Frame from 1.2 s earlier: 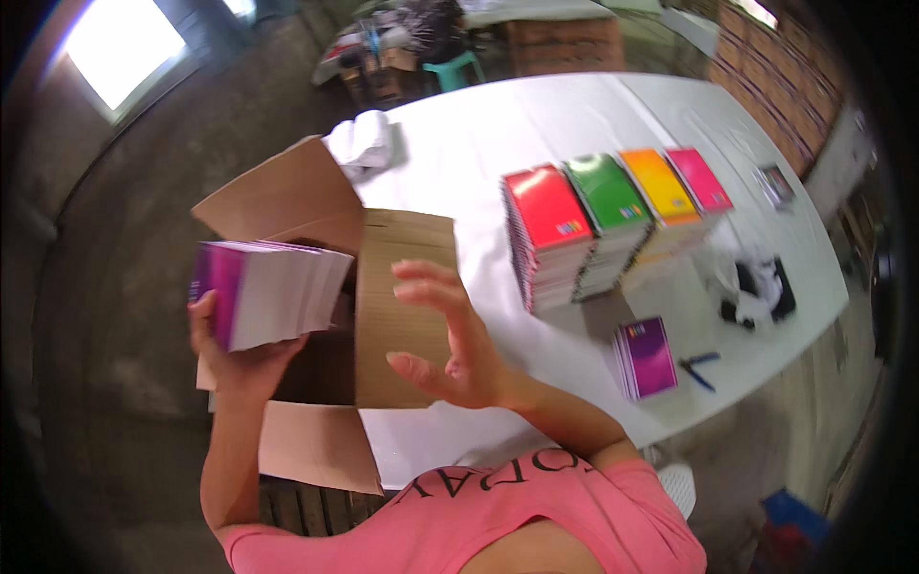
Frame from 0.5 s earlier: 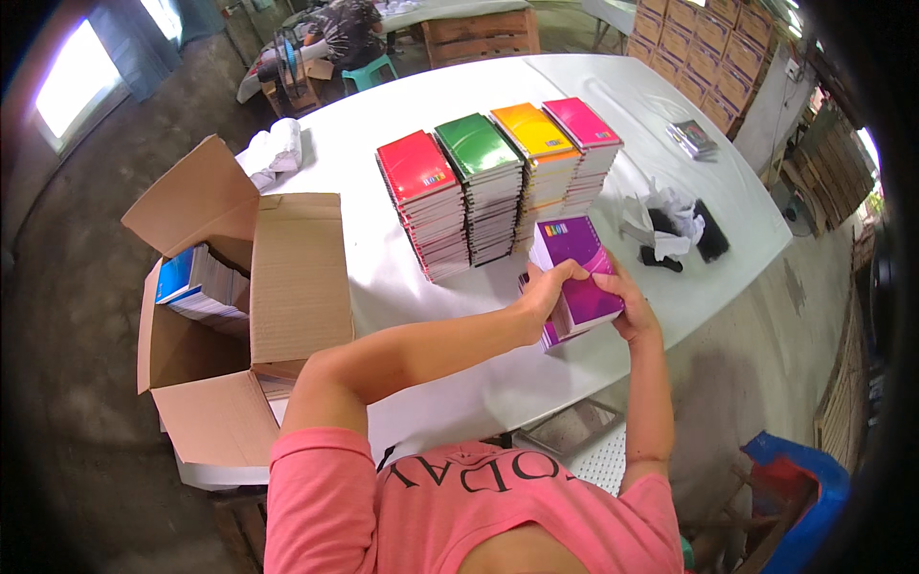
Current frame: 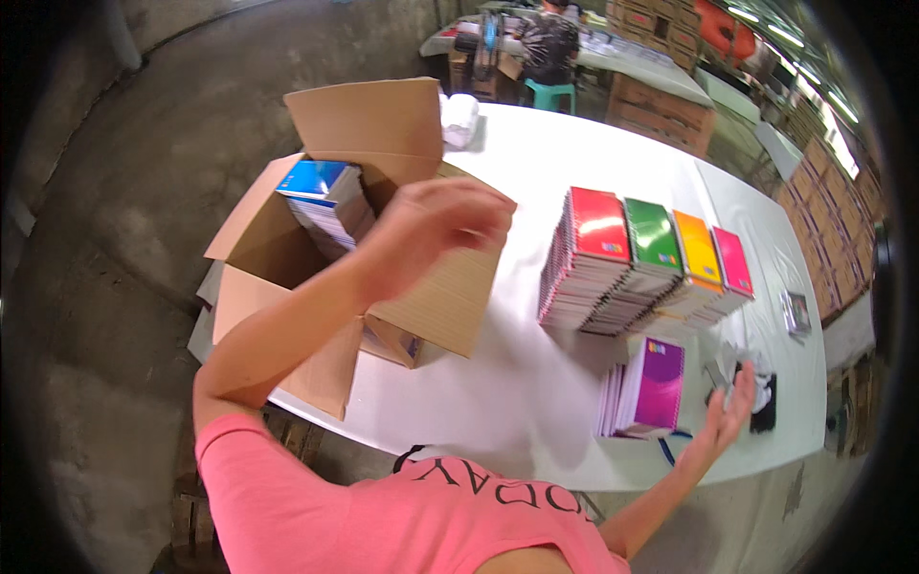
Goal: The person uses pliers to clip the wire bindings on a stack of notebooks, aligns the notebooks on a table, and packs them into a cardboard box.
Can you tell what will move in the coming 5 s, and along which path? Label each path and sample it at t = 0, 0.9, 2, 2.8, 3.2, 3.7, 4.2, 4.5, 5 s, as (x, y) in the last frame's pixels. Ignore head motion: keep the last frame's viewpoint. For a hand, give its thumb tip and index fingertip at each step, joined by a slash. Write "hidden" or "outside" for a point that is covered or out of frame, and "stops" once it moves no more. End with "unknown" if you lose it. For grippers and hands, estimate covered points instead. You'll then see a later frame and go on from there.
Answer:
loose bunch of purple notebooks: hidden (410, 265) (361, 242) (672, 355) (684, 365) (684, 374) stops
left hand: (482, 215)/(505, 218) (414, 263)/(432, 282) (362, 231)/(379, 247) (686, 351)/(674, 337) (682, 351)/(627, 318) (585, 377)/(600, 386) (544, 479)/(545, 472) (521, 525)/(518, 524) (509, 460)/(504, 444)
right hand: (705, 392)/(730, 363) (371, 312)/(377, 308) (367, 305)/(372, 287) (723, 352)/(708, 300) (699, 365)/(691, 343) (708, 366)/(696, 341) (625, 573)/outside (531, 559)/(546, 572) (530, 570)/outside

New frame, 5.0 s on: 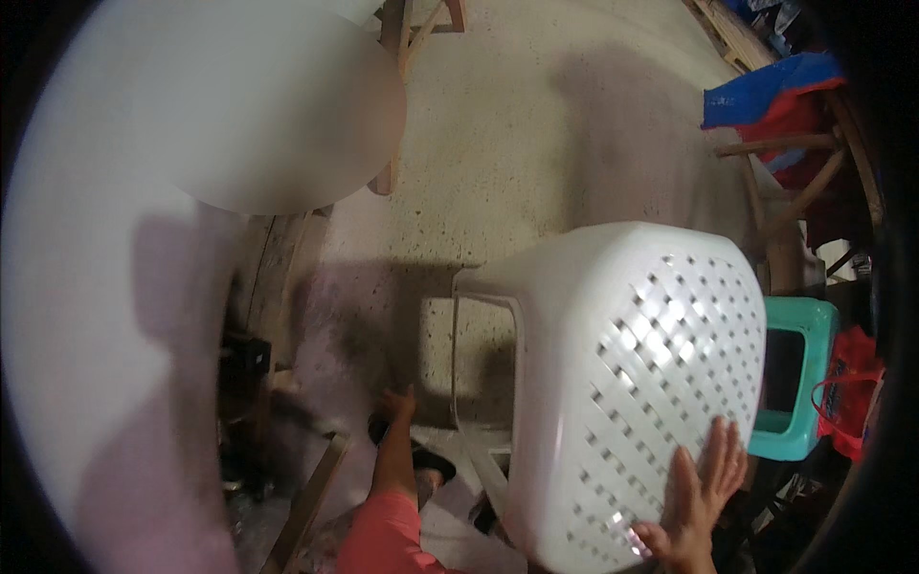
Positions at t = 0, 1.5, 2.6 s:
white plastic stool: (646, 395) (591, 403) (593, 351)
right hand: (634, 521)/(680, 446) (558, 502)/(513, 476) (604, 289)/(635, 235)

